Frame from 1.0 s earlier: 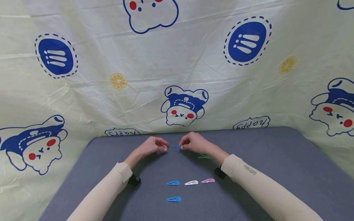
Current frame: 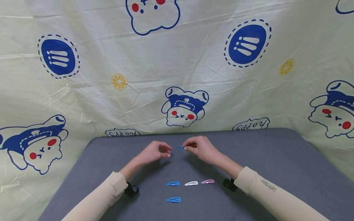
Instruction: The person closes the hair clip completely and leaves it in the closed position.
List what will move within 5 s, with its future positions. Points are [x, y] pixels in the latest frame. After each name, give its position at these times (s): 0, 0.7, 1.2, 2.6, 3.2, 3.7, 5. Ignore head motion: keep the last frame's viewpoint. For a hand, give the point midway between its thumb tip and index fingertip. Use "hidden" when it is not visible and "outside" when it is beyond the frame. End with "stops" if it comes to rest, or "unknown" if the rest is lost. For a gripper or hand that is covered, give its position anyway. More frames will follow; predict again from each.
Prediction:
blue snap hair clip: [180, 147] [183, 149] [185, 151] [193, 170] [189, 177] [191, 179] [193, 179]
left hand: [178, 152] [180, 151] [182, 153] [188, 173] [194, 177] [195, 179] [197, 179]
right hand: [190, 148] [193, 151] [195, 153] [202, 170] [199, 175] [200, 177] [202, 177]

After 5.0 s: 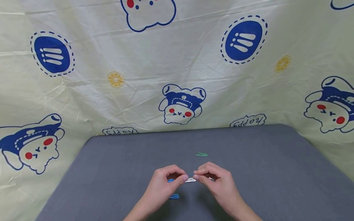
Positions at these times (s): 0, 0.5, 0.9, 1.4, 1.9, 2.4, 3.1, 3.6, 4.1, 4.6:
blue snap hair clip: [191, 176] [189, 176] [190, 178] [191, 182] [192, 187] [194, 189] [193, 192] stops
left hand: [195, 175] [192, 177] [192, 179] [191, 183] [191, 188] [193, 190] [193, 192] [193, 193] [192, 191] [190, 174]
right hand: [200, 173] [197, 174] [198, 178] [198, 183] [200, 187] [201, 189] [201, 191] [200, 192] [201, 189] [207, 176]

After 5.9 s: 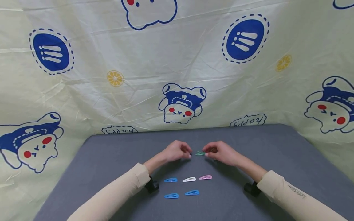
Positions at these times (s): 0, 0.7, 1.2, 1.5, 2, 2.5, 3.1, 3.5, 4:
green snap hair clip: [201, 153] [200, 153] [201, 153] [202, 153] [203, 152] [201, 153] [198, 153] [196, 154] [196, 160]
left hand: [197, 153] [198, 152] [198, 152] [198, 152] [196, 156] [192, 155] [191, 155] [189, 155] [188, 160]
right hand: [210, 152] [209, 154] [209, 152] [209, 152] [211, 151] [210, 151] [207, 153] [206, 153] [206, 159]

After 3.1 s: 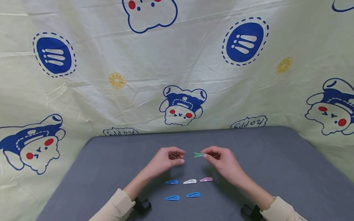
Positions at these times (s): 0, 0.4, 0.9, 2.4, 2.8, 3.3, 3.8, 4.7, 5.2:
green snap hair clip: [199, 155] [197, 155] [196, 161] [192, 177] [191, 178] [191, 179] [191, 183] [194, 180] [195, 179]
left hand: [191, 156] [190, 156] [189, 161] [196, 181] stops
right hand: [208, 154] [206, 154] [206, 160] [202, 177] stops

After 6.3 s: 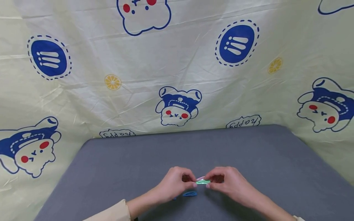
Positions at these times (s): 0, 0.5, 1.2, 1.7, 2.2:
green snap hair clip: [203, 182] [206, 184] [207, 187] stops
left hand: [203, 183] [206, 186] [207, 190] stops

